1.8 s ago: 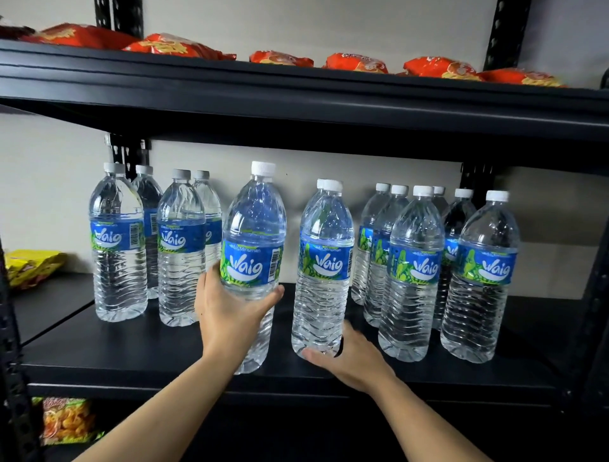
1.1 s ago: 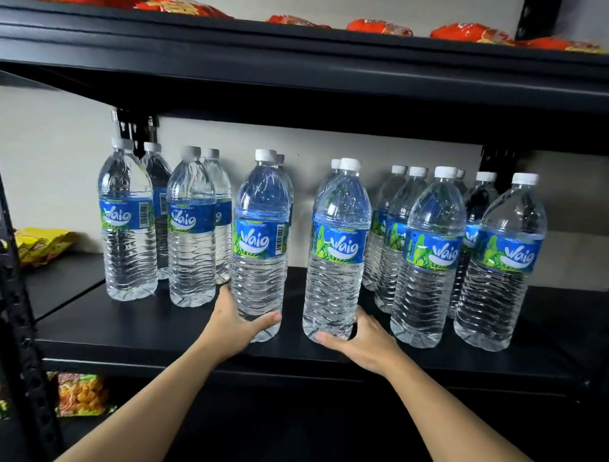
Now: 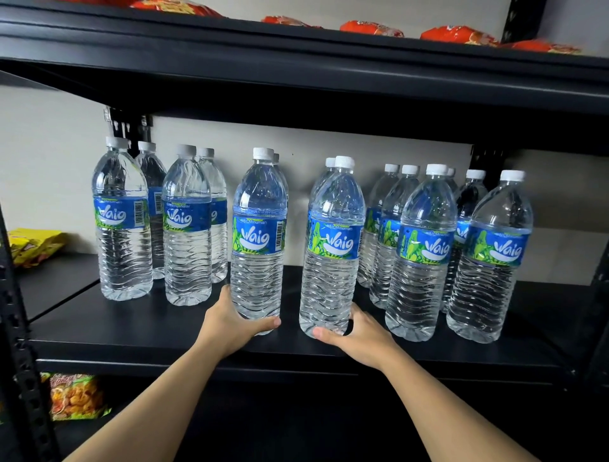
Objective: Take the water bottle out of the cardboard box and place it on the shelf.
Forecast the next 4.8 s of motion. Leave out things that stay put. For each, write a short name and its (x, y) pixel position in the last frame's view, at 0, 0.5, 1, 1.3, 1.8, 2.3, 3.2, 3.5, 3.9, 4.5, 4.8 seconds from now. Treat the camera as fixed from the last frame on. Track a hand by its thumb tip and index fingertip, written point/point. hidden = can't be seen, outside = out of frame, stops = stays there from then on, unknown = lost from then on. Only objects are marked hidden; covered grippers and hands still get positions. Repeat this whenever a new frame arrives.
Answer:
clear water bottle with blue label: (258, 241) (259, 242) (230, 236) stops
left hand: (280, 319)/(245, 291) (280, 320)/(243, 291) (318, 378)/(284, 353) outside outside outside outside outside outside outside outside
right hand: (311, 329)/(333, 305) (312, 330)/(333, 306) (370, 394)/(371, 353) outside unknown

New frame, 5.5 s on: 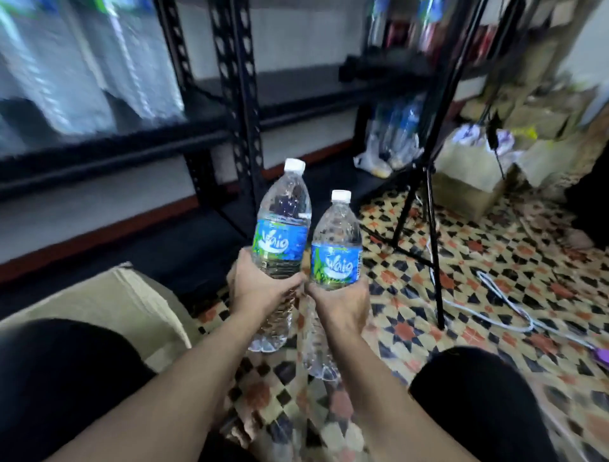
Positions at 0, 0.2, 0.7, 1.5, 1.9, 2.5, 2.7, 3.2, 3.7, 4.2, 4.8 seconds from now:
clear water bottle with blue label: (279, 257) (183, 192) hidden hidden hidden hidden hidden hidden hidden hidden hidden
clear water bottle with blue label: (334, 282) (275, 230) hidden hidden hidden outside outside outside outside outside outside
left hand: (305, 274)/(267, 259) (241, 220)/(184, 200) unknown
right hand: (304, 277)/(346, 277) (241, 229)/(294, 215) outside unknown

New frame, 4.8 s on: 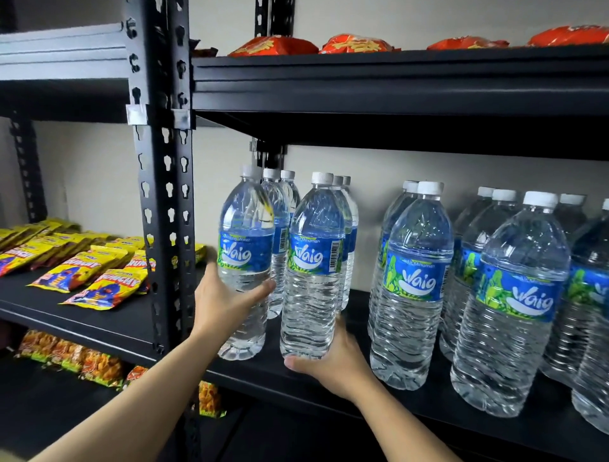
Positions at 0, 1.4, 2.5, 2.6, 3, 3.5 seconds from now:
left hand: (275, 282)/(235, 266) (270, 324)/(227, 306) (270, 326)/(229, 308) (269, 331)/(226, 311) (257, 354)/(226, 340) (259, 382)/(245, 345)
right hand: (279, 363)/(324, 315) (291, 355)/(320, 318) (292, 354)/(316, 321) (291, 355)/(315, 321) (306, 366)/(338, 344) (327, 397)/(334, 359)

